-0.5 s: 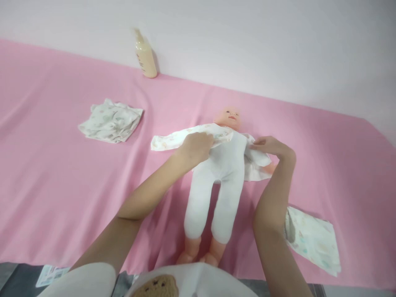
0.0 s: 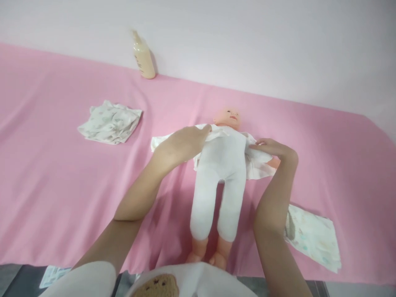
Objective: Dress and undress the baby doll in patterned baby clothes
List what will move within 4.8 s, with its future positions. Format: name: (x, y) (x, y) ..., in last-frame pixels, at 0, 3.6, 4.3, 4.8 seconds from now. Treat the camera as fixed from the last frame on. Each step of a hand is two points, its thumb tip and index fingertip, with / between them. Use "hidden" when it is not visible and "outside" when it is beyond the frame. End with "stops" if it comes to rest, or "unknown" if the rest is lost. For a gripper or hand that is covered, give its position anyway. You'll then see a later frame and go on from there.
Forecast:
baby doll: (223, 159) hidden (207, 170) (210, 164)
patterned baby shirt: (213, 134) (254, 158) (254, 153) (229, 156)
right hand: (250, 147)/(254, 149) (295, 138)/(283, 123) (275, 133)/(272, 120) (247, 146)/(233, 135)

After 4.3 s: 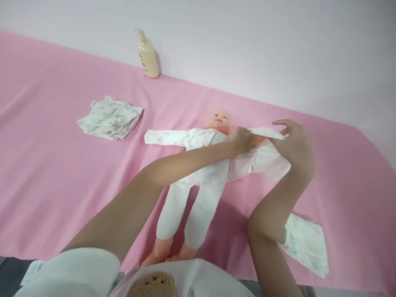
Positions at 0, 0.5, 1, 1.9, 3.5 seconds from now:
baby doll: (204, 171) (207, 166) (208, 168) (203, 182) (198, 163)
patterned baby shirt: (251, 157) (226, 158) (213, 163) (215, 164) (181, 140)
left hand: (255, 143)/(250, 141) (244, 136)/(245, 140) (230, 142)/(233, 141) (218, 135)/(227, 134) (155, 140)/(152, 130)
right hand: (271, 138)/(268, 126) (244, 148)/(231, 137) (214, 162)/(199, 150) (229, 155)/(228, 149) unknown

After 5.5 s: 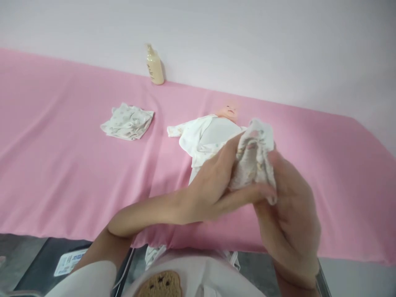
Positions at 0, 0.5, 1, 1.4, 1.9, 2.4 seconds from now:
patterned baby pants: (254, 161) (329, 262) (240, 213) (232, 199) (233, 187) (248, 177)
left hand: (280, 202)/(276, 144) (263, 248)/(288, 227) (254, 150)/(260, 147) (234, 150)/(230, 151) (249, 136)/(227, 153) (247, 174)/(246, 169)

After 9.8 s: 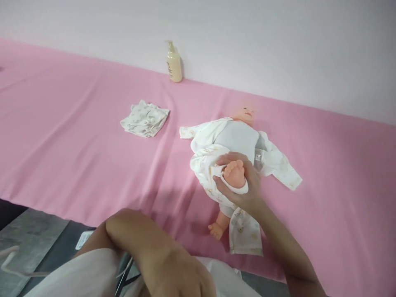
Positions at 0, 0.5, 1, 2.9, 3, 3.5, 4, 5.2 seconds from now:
patterned baby pants: (217, 181) (226, 193) (235, 203) (229, 206) (228, 204) (222, 193) (220, 189) (217, 185)

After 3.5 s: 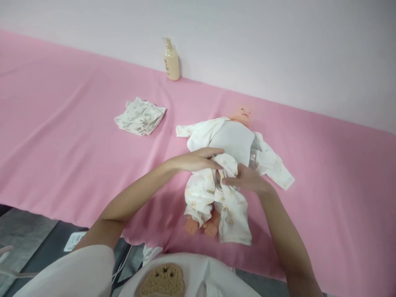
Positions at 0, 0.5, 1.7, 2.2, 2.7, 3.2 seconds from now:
patterned baby pants: (218, 191) (216, 188) (212, 184) (210, 183) (208, 183) (211, 181)
left hand: (224, 168)/(224, 166) (233, 168)/(231, 168) (230, 165)/(227, 167) (228, 162)/(230, 160) (221, 172)/(227, 164) (221, 176)/(228, 165)
right hand: (221, 183)/(219, 176) (222, 163)/(220, 161) (229, 162)/(227, 157) (229, 164)/(226, 158) (217, 177)/(219, 161) (225, 166)/(225, 159)

